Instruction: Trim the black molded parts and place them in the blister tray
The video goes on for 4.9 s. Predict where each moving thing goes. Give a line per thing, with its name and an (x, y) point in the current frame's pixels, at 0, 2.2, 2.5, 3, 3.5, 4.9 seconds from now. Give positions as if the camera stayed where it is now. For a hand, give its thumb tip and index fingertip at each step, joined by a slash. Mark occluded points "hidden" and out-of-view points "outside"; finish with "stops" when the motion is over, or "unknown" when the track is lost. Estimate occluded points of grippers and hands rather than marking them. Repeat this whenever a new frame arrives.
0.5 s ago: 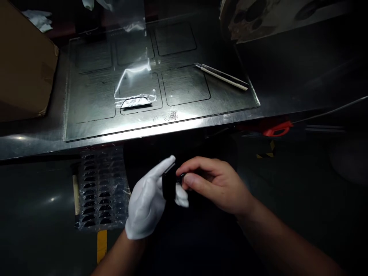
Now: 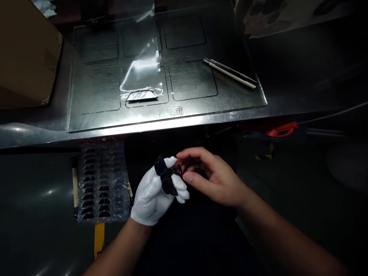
black molded plastic part: (166, 176) hidden (139, 178) (160, 179) (164, 177) (174, 185)
slim white utility knife: (231, 73) (227, 68) (186, 156) (175, 170) (179, 169) (186, 180)
right hand: (182, 175)/(175, 163) (230, 73)/(222, 73) (191, 161)/(175, 153) (179, 176)/(166, 168) (183, 175)/(172, 168) (192, 184)/(180, 177)

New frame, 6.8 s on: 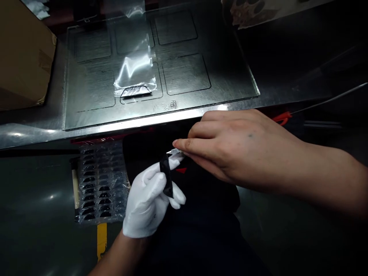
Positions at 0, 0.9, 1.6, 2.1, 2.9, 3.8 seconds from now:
black molded plastic part: (166, 176) (145, 170) (146, 164) (142, 163) (141, 164) (134, 161)
slim white utility knife: (177, 152) (175, 153) (170, 167) (171, 166) (171, 164) (204, 104)
left hand: (165, 169)/(178, 160) (139, 168)/(152, 152) (141, 161)/(148, 149) (134, 161)/(143, 149) (140, 164)/(141, 151) (126, 162)/(135, 148)
right hand: (185, 153)/(180, 151) (185, 157)/(179, 149) (179, 167)/(174, 162) unknown

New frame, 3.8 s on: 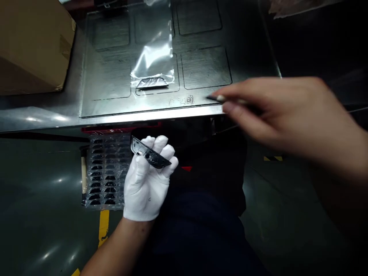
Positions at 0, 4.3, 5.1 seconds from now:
black molded plastic part: (149, 153) hidden (179, 155)
slim white utility knife: (227, 100) (254, 59) (254, 59)
orange air blow gun: hidden (178, 147) (302, 126)
right hand: (227, 108)/(213, 97) (178, 153)/(176, 146) (249, 127)/(248, 134)

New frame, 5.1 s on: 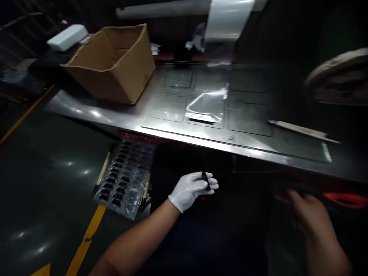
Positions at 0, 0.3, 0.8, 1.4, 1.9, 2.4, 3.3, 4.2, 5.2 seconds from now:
black molded plastic part: (206, 181) (186, 172) (190, 165) (204, 103) stops
black molded plastic part: (201, 118) (201, 118) (201, 118) (201, 118) (201, 118) (201, 118) (206, 117) (178, 174) (124, 174)
slim white utility knife: (302, 130) (302, 130) (302, 130) (302, 130) (296, 121) (218, 99) (275, 108) (278, 115) (278, 115)
clear protective film strip: (209, 92) (209, 92) (209, 92) (209, 92) (210, 80) (210, 83) stops
left hand: (209, 181)/(210, 173) (187, 175)/(188, 164) (191, 167)/(195, 156) (214, 129)/(221, 122) (196, 120)/(203, 105) (190, 108)/(192, 103) (204, 113)/(210, 115) (172, 179)/(175, 175) (125, 165)/(124, 166)
right hand: (282, 178)/(279, 185) (214, 184)/(211, 179) (201, 172)/(200, 173) (211, 102)/(216, 107) (288, 124)/(284, 118) (223, 108)/(214, 105) (280, 117)/(277, 107) (176, 182)/(182, 185) (182, 190)/(182, 189)

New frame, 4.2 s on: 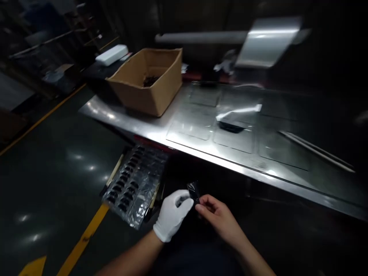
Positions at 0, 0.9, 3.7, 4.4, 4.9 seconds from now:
black molded plastic part: (194, 193) (133, 181) hidden hidden hidden
black molded plastic part: hidden hidden (239, 216) (246, 225) (275, 249)
left hand: (190, 199)/(192, 194) (137, 172)/(135, 173) unknown
right hand: (194, 203)/(198, 207) (194, 210)/(194, 208) (251, 237)/(246, 226) (267, 232)/(259, 225) (309, 262)/(298, 251)

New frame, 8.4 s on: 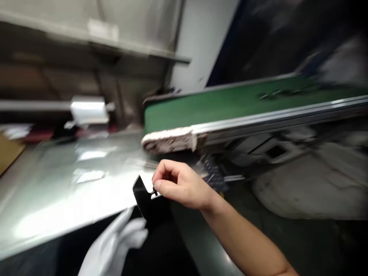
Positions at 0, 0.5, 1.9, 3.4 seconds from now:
black molded plastic part: (143, 199) outside outside outside
left hand: (130, 208)/(141, 193) outside/(104, 262) outside/(104, 261) outside/(110, 270)
right hand: (156, 183)/(158, 180) (104, 270)/(109, 272) outside outside

